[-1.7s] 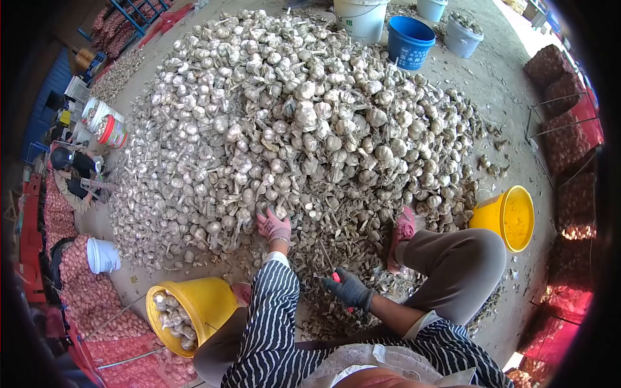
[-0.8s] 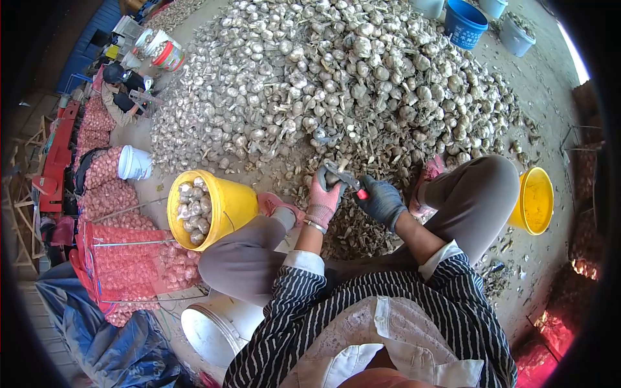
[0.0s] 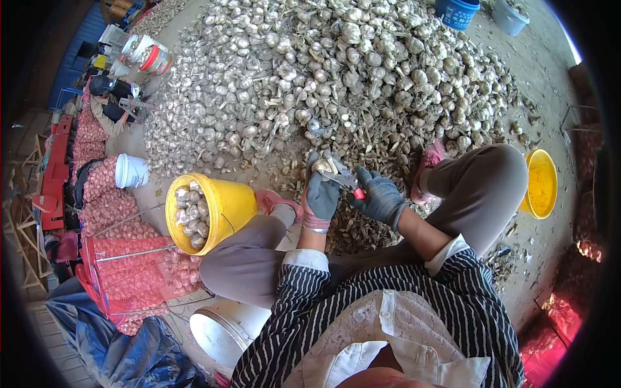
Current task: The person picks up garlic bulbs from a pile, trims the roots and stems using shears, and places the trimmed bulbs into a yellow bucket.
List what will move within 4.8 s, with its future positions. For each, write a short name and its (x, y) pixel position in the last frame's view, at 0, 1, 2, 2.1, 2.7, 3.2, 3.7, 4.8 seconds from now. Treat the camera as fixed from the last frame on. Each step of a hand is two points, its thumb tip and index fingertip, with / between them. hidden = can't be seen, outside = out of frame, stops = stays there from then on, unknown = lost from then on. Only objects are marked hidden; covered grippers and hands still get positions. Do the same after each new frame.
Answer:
red and blue handled shears: (353, 188) (372, 185) (371, 174) (368, 172) (375, 173) (387, 167) (380, 165) (364, 180)
garlic bulb: hidden hidden hidden hidden hidden (360, 118) (346, 117) (317, 174)
left hand: (315, 171)/(316, 153) (315, 171)/(328, 155) (298, 160)/(294, 163) (304, 170)/(294, 179) (353, 171)/(354, 168) (374, 130)/(364, 115) (340, 121)/(346, 118) (318, 175)/(317, 162)
right hand: (356, 198)/(363, 168) (358, 185)/(352, 192) (359, 173)/(358, 182) (356, 171)/(357, 180) (361, 172)/(360, 177) (375, 161)/(376, 163) (367, 165)/(369, 166) (350, 194)/(354, 190)

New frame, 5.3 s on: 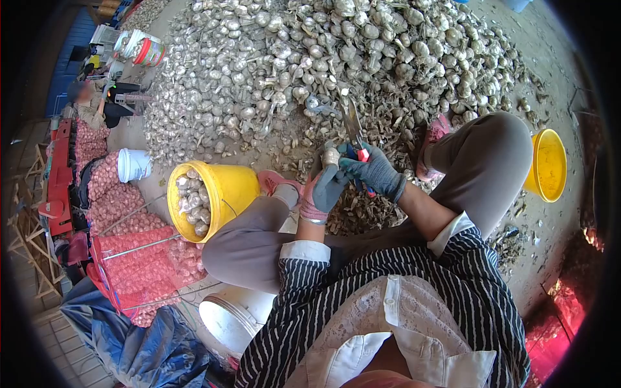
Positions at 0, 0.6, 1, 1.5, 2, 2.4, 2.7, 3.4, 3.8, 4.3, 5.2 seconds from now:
red and blue handled shears: (359, 149) (354, 172) (352, 178) (370, 173) (374, 149) (370, 144) (359, 149) (351, 162) (355, 173) stops
garlic bulb: (300, 94) (300, 94) (300, 94) (300, 94) (300, 94) (300, 94) (298, 101) (318, 140) (323, 154) stops
left hand: (335, 168)/(332, 144) (341, 165)/(320, 149) (340, 173)/(323, 159) (346, 173)/(331, 151) (267, 153)/(269, 148) (293, 94)/(292, 99) (301, 101)/(297, 108) (335, 154)/(309, 129) (339, 163)/(318, 145) (341, 169)/(325, 150) (333, 161)/(341, 155)
right hand: (342, 164)/(342, 155) (359, 183)/(364, 156) (359, 190)/(364, 173) (378, 181)/(382, 179) (366, 139)/(359, 153) (358, 145)/(357, 157) (350, 155)/(359, 153) (356, 176)/(363, 152) (360, 184)/(368, 159) (363, 185)/(367, 176) (349, 183)/(359, 174)

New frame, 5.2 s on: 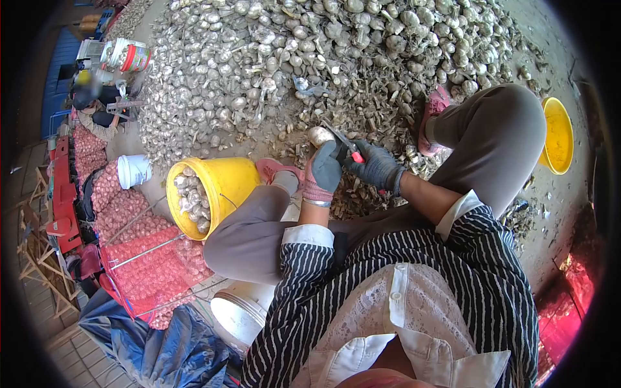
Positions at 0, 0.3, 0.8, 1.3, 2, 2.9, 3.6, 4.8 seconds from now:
red and blue handled shears: (353, 152) (351, 153) (347, 159) (357, 143) (371, 132) (377, 123) (352, 151) (358, 156)
garlic bulb: (321, 138) (319, 140) (315, 144) (273, 151) hidden hidden hidden hidden
garlic bulb: hidden hidden hidden hidden hidden (323, 92) (314, 144) (325, 146)
left hand: (328, 143)/(336, 136) (335, 153)/(333, 142) (314, 146)/(322, 143) (268, 156)/(276, 145) (327, 137)/(346, 132) (327, 91)/(325, 88) (327, 148)/(312, 133) (310, 144)/(321, 137)
right hand: (346, 164)/(357, 154) (343, 165)/(348, 161) (340, 169)/(345, 167) (347, 150)/(337, 157) (355, 139)/(352, 126) (363, 127)/(361, 132) (361, 162)/(360, 138) (354, 172)/(361, 158)

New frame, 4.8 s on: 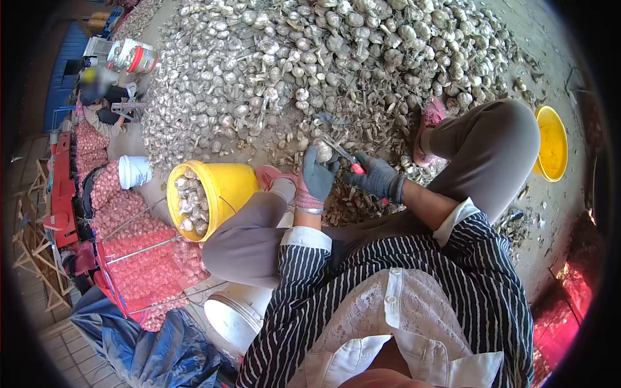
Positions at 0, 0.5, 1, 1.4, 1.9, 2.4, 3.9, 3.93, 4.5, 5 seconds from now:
red and blue handled shears: (353, 163) (356, 148) (356, 148) (359, 139) (358, 134) (352, 134) (349, 144) (349, 143) (352, 136) (347, 141)
garlic bulb: (322, 152) (309, 149) (215, 174) hidden hidden hidden hidden hidden hidden hidden
garlic bulb: (302, 105) (302, 105) (302, 105) (302, 105) (302, 92) (326, 120) hidden hidden hidden hidden
garlic bulb: hidden hidden hidden hidden hidden hidden hidden hidden (312, 119) (320, 132)
left hand: (308, 150)/(318, 144) (296, 154)/(306, 141) (201, 177)/(204, 168) (208, 156)/(202, 149) (308, 99)/(295, 90) (337, 124)/(328, 115) (209, 183)/(210, 170) (219, 171)/(221, 162) (315, 126)/(307, 112) (326, 138)/(316, 120)
right hand: (349, 178)/(356, 166) (342, 155)/(346, 161) (340, 157)/(343, 160) (346, 145)/(347, 145) (347, 138)/(353, 136) (356, 142)/(363, 128) (339, 152)/(346, 138) (338, 151)/(345, 139) (343, 141)/(354, 133) (352, 151)/(357, 129)

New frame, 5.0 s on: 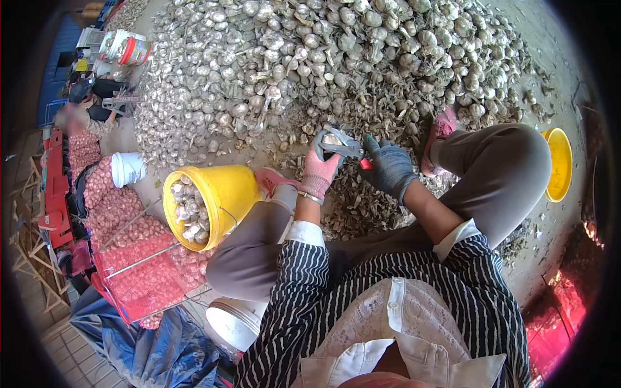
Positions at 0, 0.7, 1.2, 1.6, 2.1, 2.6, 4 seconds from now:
red and blue handled shears: (360, 157) (366, 164) (367, 179) (390, 152) (379, 147) (362, 163) (373, 152)
garlic bulb: (331, 144) (334, 161) (334, 164) (324, 162) (327, 165) (331, 169) hidden
garlic bulb: hidden hidden hidden hidden (336, 132) (320, 148) hidden
left hand: (337, 151)/(327, 131) (340, 170)/(336, 154) (334, 167)/(336, 159) (313, 145)/(321, 146) (339, 134)/(336, 130) (324, 153)/(324, 142) (223, 189)/(229, 166)
right hand: (365, 169)/(371, 144) (370, 174)/(375, 170) (362, 191)/(370, 177) (375, 151)/(376, 157) (367, 153)/(371, 152) (361, 174)/(365, 153) (359, 154)/(360, 156)

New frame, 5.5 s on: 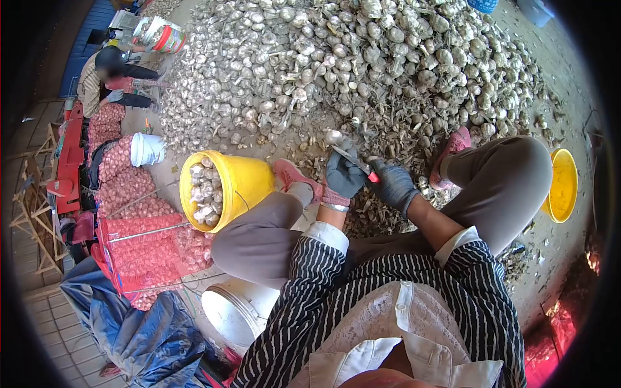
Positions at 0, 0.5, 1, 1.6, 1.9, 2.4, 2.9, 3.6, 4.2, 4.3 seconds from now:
red and blue handled shears: (368, 172) (398, 155) (406, 143) (414, 141) (398, 150) (376, 165) (379, 165) (380, 171) (388, 164) (391, 159)
garlic bulb: hidden hidden hidden hidden (354, 135) (346, 136) (357, 138) (352, 160) (353, 163) (342, 156)
left hand: (337, 146)/(347, 141) (344, 159)/(344, 155) (404, 184)/(394, 171) (367, 129)/(358, 110) (349, 132)/(353, 133) (348, 149)/(342, 127) (359, 148)/(348, 130) (359, 167)/(347, 144) (360, 169)/(349, 150) (348, 162)/(338, 148)
right hand: (372, 182)/(376, 170) (384, 151)/(383, 158) (394, 139)/(393, 141) (403, 137)/(403, 139) (389, 152)/(394, 148) (374, 178)/(384, 150) (378, 174)/(381, 169) (384, 183)/(391, 153) (375, 178)/(383, 174) (379, 164)/(380, 172)

